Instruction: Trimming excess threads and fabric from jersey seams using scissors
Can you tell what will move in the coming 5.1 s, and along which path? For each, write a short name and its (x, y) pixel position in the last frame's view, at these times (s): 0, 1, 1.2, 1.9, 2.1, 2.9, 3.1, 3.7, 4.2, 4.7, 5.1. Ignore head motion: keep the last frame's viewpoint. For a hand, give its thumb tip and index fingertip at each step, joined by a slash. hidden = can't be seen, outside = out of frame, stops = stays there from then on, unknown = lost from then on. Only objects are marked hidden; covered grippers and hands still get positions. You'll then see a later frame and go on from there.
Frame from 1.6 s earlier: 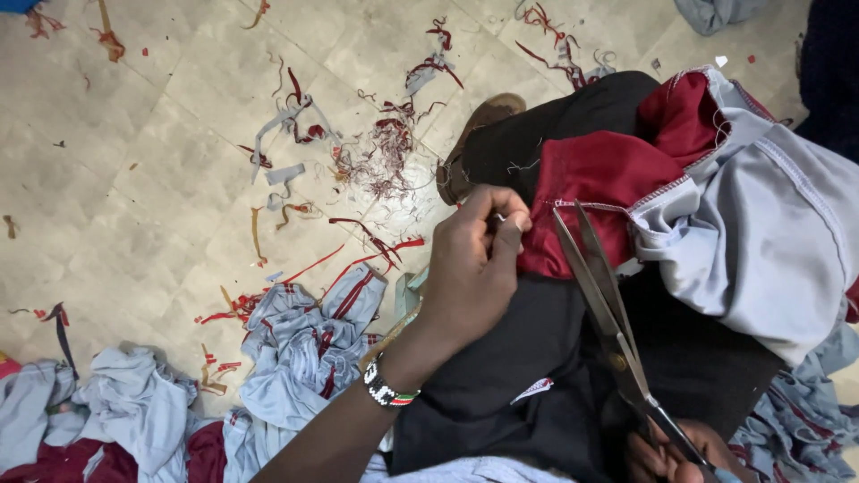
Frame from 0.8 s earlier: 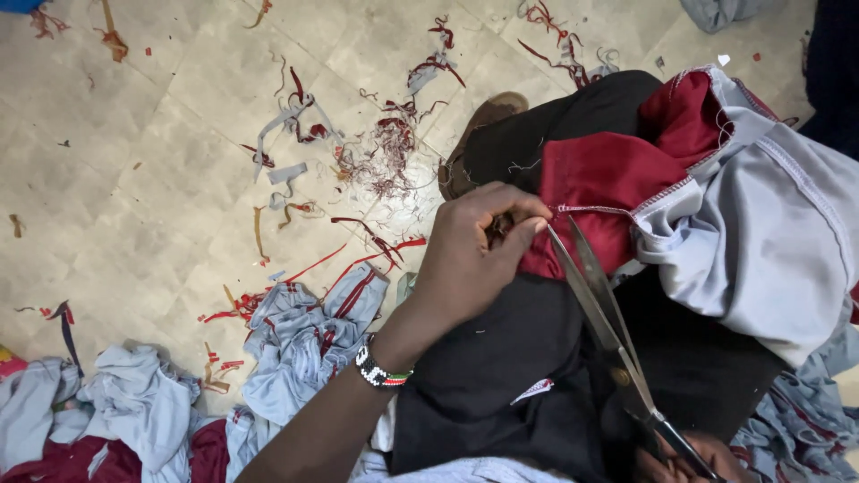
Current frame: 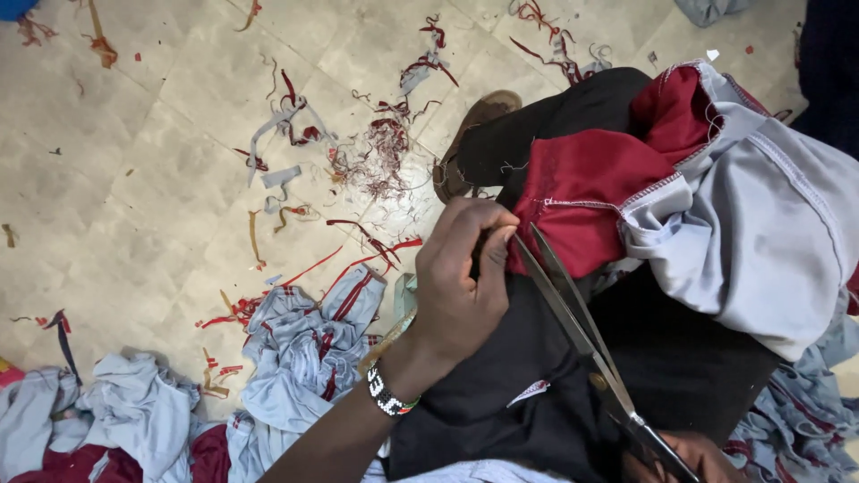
large metal tailor's scissors: (607, 376) (624, 354) (615, 352) (631, 336) (625, 307) (620, 320) (622, 315) (621, 317) (627, 347) (598, 338) (635, 323)
left hand: (510, 230)/(513, 221) (533, 237)/(537, 208) (530, 227)/(538, 221) (457, 164)/(442, 177) (526, 194)/(541, 160) (469, 195)/(477, 196) (416, 182)/(420, 186) (521, 194)/(530, 190) (496, 182)/(504, 181) (483, 189)/(486, 182) (445, 159)/(449, 110)
right hand: (668, 480)/(654, 464) (670, 452)/(646, 458) (647, 427)/(649, 441) (692, 453)/(650, 422) (666, 408)/(642, 415) (665, 421)/(646, 420) (661, 416)/(643, 417) (657, 415)/(640, 418) (688, 445)/(650, 445) (639, 450)/(631, 429) (677, 422)/(648, 427)

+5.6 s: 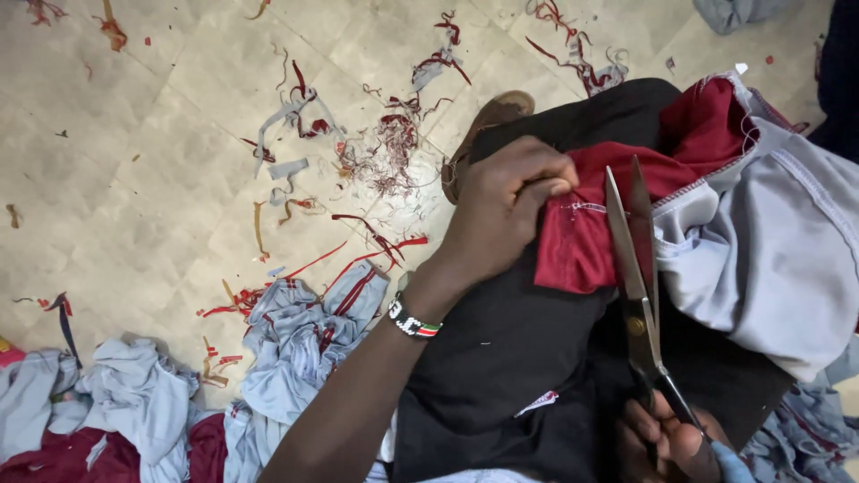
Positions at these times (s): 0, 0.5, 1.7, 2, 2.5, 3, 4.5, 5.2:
large metal tailor's scissors: (640, 329) (638, 327) (623, 365) (609, 347) (623, 355) (613, 364) (666, 308) (821, 11)
grey and maroon jersey: (722, 215) (720, 211) (719, 210) (719, 209) (716, 207) (718, 208) (738, 204) (759, 178)
left hand: (559, 188)/(572, 184) (548, 205)/(582, 195) (546, 190)/(551, 186) (546, 197)/(553, 192) (549, 205)/(563, 151) (539, 183)/(547, 176) (459, 179)/(457, 130) (572, 108)/(593, 75)
right hand: (681, 420)/(656, 435) (685, 429)/(654, 433) (683, 482)/(660, 457) (651, 464)/(634, 450) (664, 459)/(649, 446) (660, 460)/(647, 451) (595, 405)/(633, 392) (675, 145)/(698, 146)

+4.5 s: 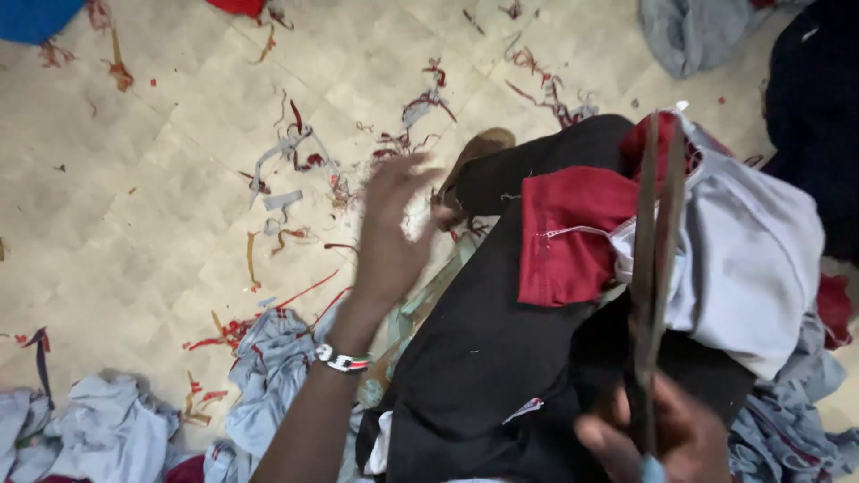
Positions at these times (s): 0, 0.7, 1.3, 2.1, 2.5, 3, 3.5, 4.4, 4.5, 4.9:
large metal tailor's scissors: (644, 335) (732, 81) (728, 86) (701, 121) (622, 324) (605, 305) (688, 312) (687, 323) (688, 323) (675, 323)
grey and maroon jersey: (691, 235) (706, 212) (710, 213) (712, 220) (705, 219) (714, 227) (727, 224) (758, 241) stops
left hand: (449, 217)/(446, 174) (544, 155)/(559, 128) (559, 188)/(576, 168) (562, 191)/(562, 188) (542, 186)/(544, 186) (517, 182)/(524, 184) (617, 223)/(604, 198) (630, 237)/(628, 217) (628, 237)/(626, 216) (620, 229)/(609, 211)
right hand: (586, 434)/(620, 419) (633, 185)/(652, 186) (635, 193)/(652, 186) (633, 213)/(661, 212) (645, 431)/(646, 423) (609, 411)/(610, 414) (650, 411)/(683, 403) (650, 415)/(710, 428) (685, 424)/(710, 428) (648, 419)/(697, 427)

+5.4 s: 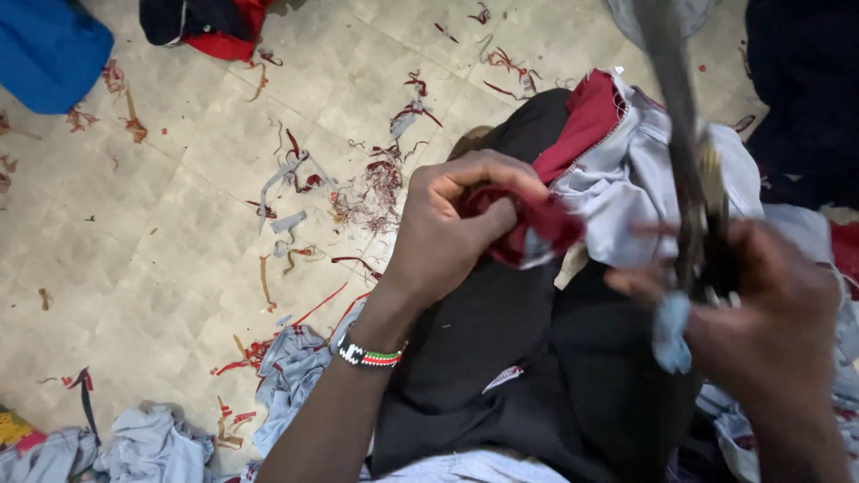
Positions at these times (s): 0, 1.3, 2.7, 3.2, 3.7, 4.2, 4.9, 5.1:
large metal tailor's scissors: (695, 168) (630, 249) (569, 281) (564, 278) (598, 297) (610, 304) (613, 313) (614, 316)
grey and maroon jersey: (631, 181) (616, 175) (600, 169) (603, 178) (609, 177) (642, 178) (640, 176) (633, 176)
left hand: (514, 214)/(536, 195) (501, 223)/(475, 128) (494, 263)/(469, 113) (511, 277)/(496, 136) (504, 237)/(509, 191) (553, 289)/(542, 223) (526, 248)/(525, 178) (523, 243)/(512, 167)
right hand: (617, 293)/(664, 265) (600, 347)/(624, 332) (543, 395)/(601, 362) (544, 389)/(593, 372) (577, 398)/(631, 387) (581, 412)/(643, 389) (585, 408)/(643, 395) (589, 417)/(641, 403)

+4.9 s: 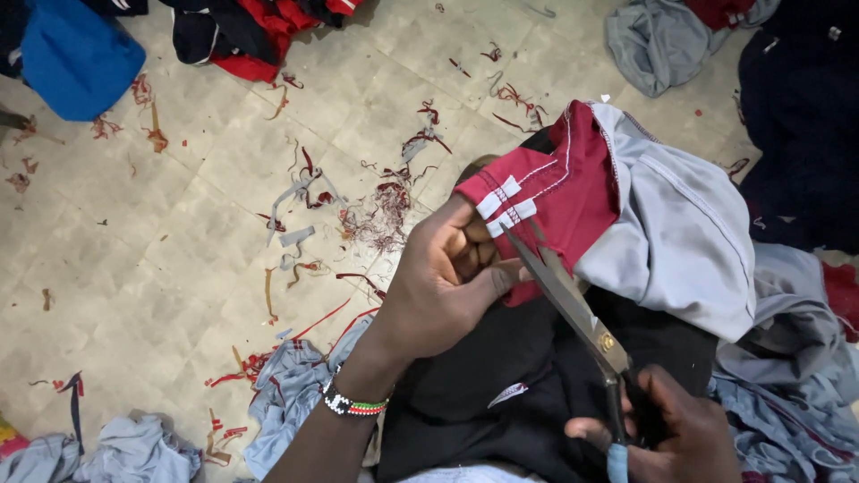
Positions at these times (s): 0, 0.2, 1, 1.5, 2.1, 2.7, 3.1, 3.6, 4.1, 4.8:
large metal tailor's scissors: (604, 343) (605, 346) (602, 340) (608, 353) (603, 350) (602, 336) (615, 348) (612, 340) (607, 338) (621, 354)
left hand: (525, 275)/(525, 212) (522, 270)/(514, 201) (518, 280)/(532, 208) (517, 278)/(515, 206) (514, 277)/(515, 214) (538, 298)/(549, 234) (537, 303)/(548, 225) (548, 310)/(553, 221) (547, 317)/(549, 234) (559, 311)/(569, 240)
right hand: (577, 437)/(633, 425) (581, 446)/(631, 433) (585, 437)/(642, 424) (584, 452)/(641, 430) (578, 451)/(637, 427) (584, 440)/(636, 426) (587, 451)/(645, 427) (587, 437)/(642, 424) (587, 445)/(641, 430) (600, 460)/(655, 439)

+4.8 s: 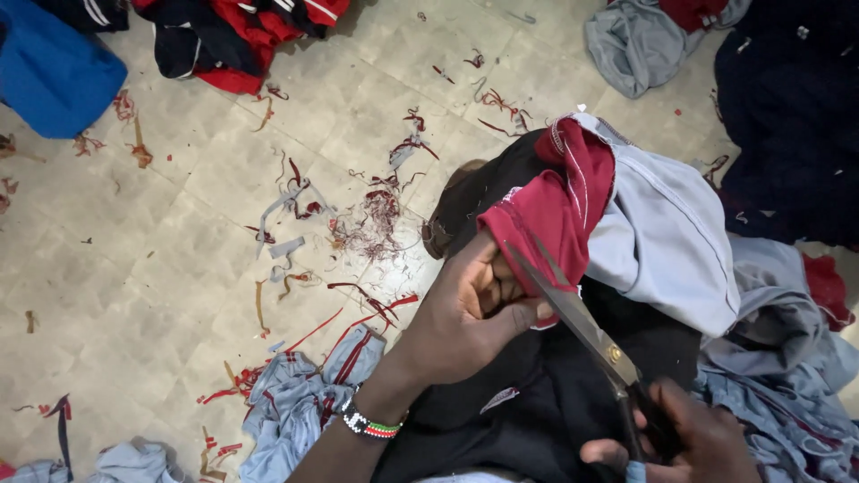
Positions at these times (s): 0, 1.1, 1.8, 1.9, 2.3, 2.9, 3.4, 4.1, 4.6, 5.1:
large metal tailor's scissors: (612, 354) (588, 333) (720, 188) (690, 121) (626, 101) (587, 132) (597, 163) (617, 175) outside outside
grey and maroon jersey: (621, 221) (621, 227) (606, 219) (606, 219) (600, 222) (594, 213) (594, 213) (647, 236) (766, 321) (768, 306)
left hand: (544, 317)/(550, 245) (534, 339)/(533, 277) (419, 188)/(417, 170) (529, 172)/(525, 147) (538, 151)/(541, 151) (475, 14)/(485, 19) (490, 27)/(497, 38) (558, 258)/(567, 253) (643, 210)/(667, 185) (621, 139)/(645, 126)
right hand: (596, 462)/(649, 438) (573, 441)/(618, 421) (643, 265)/(678, 272) (608, 209)/(645, 215) (566, 182)/(594, 195) (607, 183)/(581, 206) (662, 224)/(608, 252) (566, 270)/(578, 254) outside (848, 401)/outside

